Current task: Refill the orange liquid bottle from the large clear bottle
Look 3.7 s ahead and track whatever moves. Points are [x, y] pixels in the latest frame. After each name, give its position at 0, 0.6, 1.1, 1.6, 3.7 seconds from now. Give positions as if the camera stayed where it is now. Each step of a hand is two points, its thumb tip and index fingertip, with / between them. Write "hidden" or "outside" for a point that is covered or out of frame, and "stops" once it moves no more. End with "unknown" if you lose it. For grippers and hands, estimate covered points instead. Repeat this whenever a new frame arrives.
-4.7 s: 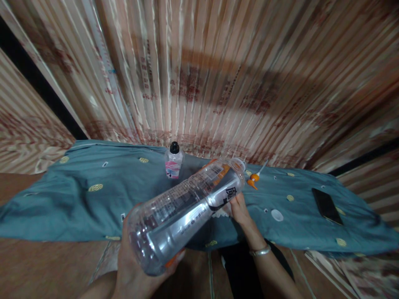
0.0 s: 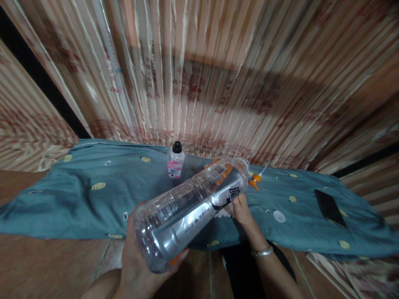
right hand: [227, 192]/[224, 180] [227, 192]/[224, 179] [227, 191]/[222, 181] [217, 197]/[222, 178] [213, 195]/[222, 175]

